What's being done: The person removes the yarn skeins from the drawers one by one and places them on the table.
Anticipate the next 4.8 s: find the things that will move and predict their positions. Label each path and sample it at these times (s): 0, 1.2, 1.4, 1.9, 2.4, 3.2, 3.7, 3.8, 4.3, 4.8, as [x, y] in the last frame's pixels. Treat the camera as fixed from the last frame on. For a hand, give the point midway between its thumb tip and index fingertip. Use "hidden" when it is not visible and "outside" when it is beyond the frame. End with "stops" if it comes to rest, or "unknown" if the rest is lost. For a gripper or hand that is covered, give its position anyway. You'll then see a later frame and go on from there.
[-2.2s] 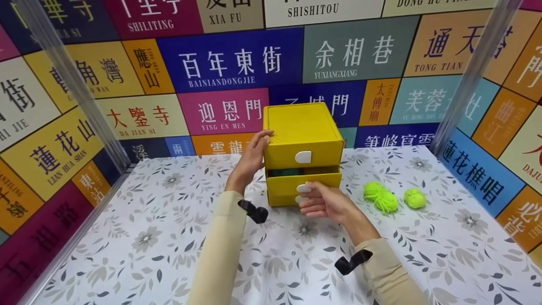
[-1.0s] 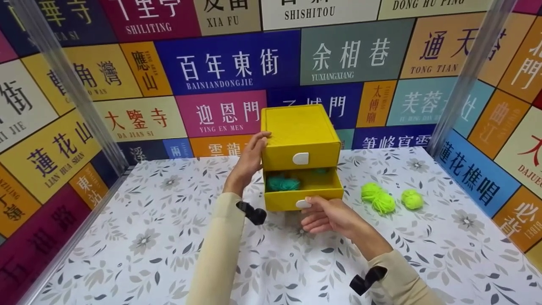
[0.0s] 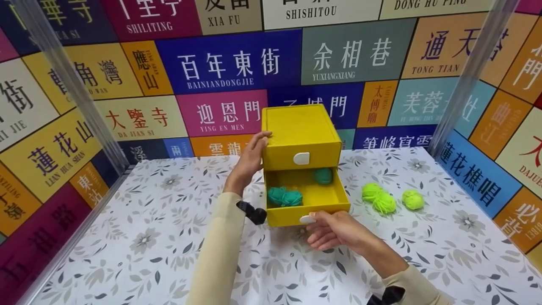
teal oblong yarn skein: [285, 197] [285, 197] [285, 197] [285, 197] [285, 197] [283, 207] [286, 204] [289, 202] [312, 189] [343, 185]
right hand: [314, 218] [315, 231] [315, 231] [311, 225] [295, 195] [287, 202] [292, 197] [294, 195] [316, 182] [348, 176]

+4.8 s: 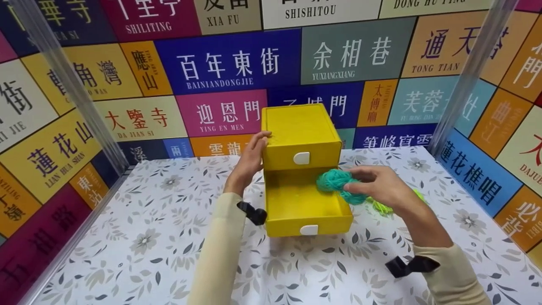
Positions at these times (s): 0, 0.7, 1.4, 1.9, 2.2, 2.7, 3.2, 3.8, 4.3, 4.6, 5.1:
teal oblong yarn skein: [343, 185] [380, 196] [390, 220] [388, 221] [383, 222] stops
teal round yarn ball: [324, 182] [324, 182] [324, 182] [324, 182] [324, 182] [324, 182] [324, 182] [324, 182] [323, 183] [322, 182] [320, 195]
right hand: [348, 176] [385, 186] [394, 211] [394, 209] [391, 201] [371, 187] [354, 181] [328, 178] [320, 181] [319, 181] [322, 194]

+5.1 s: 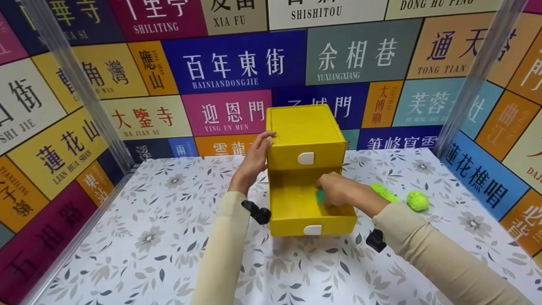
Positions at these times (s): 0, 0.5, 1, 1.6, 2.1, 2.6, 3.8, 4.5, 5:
teal round yarn ball: [324, 195] [323, 192] [333, 186] [361, 183] [387, 188] [406, 198] [423, 222] stops
right hand: [326, 194] [324, 189] [333, 184] [360, 179] [385, 183] [406, 193] [428, 211] [418, 198] [398, 191]

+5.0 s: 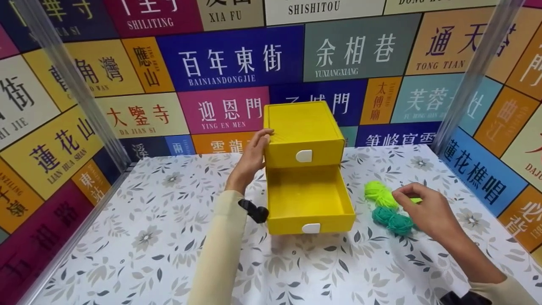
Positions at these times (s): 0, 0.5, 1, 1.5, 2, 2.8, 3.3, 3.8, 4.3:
yellow middle drawer with white tab: [309, 202] [309, 202] [309, 202] [309, 202] [309, 202] [308, 197] [307, 192] [305, 187] [304, 182]
right hand: [397, 189] [363, 206] [332, 226] [323, 228] [317, 227] [316, 214] [314, 204] [312, 192] [310, 184]

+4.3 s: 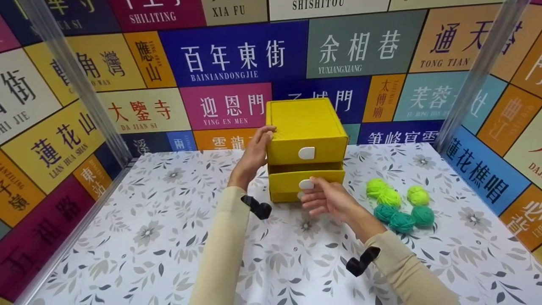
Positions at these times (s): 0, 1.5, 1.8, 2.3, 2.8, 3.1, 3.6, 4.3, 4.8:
right hand: [312, 181] [319, 177] [321, 184] [317, 190] [309, 189] [308, 191] [309, 192] [309, 201] [312, 210]

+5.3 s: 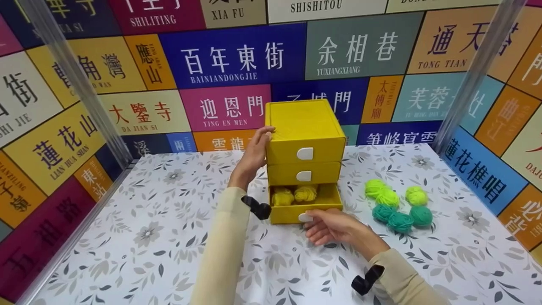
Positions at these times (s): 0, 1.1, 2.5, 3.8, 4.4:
yellow bottom drawer with white tab: [305, 205] [307, 214] stops
small yellow yarn skein: [282, 198] [282, 198] [282, 198] [278, 215] [291, 213]
right hand: [311, 217] [313, 236] [294, 206] [283, 213] [296, 206]

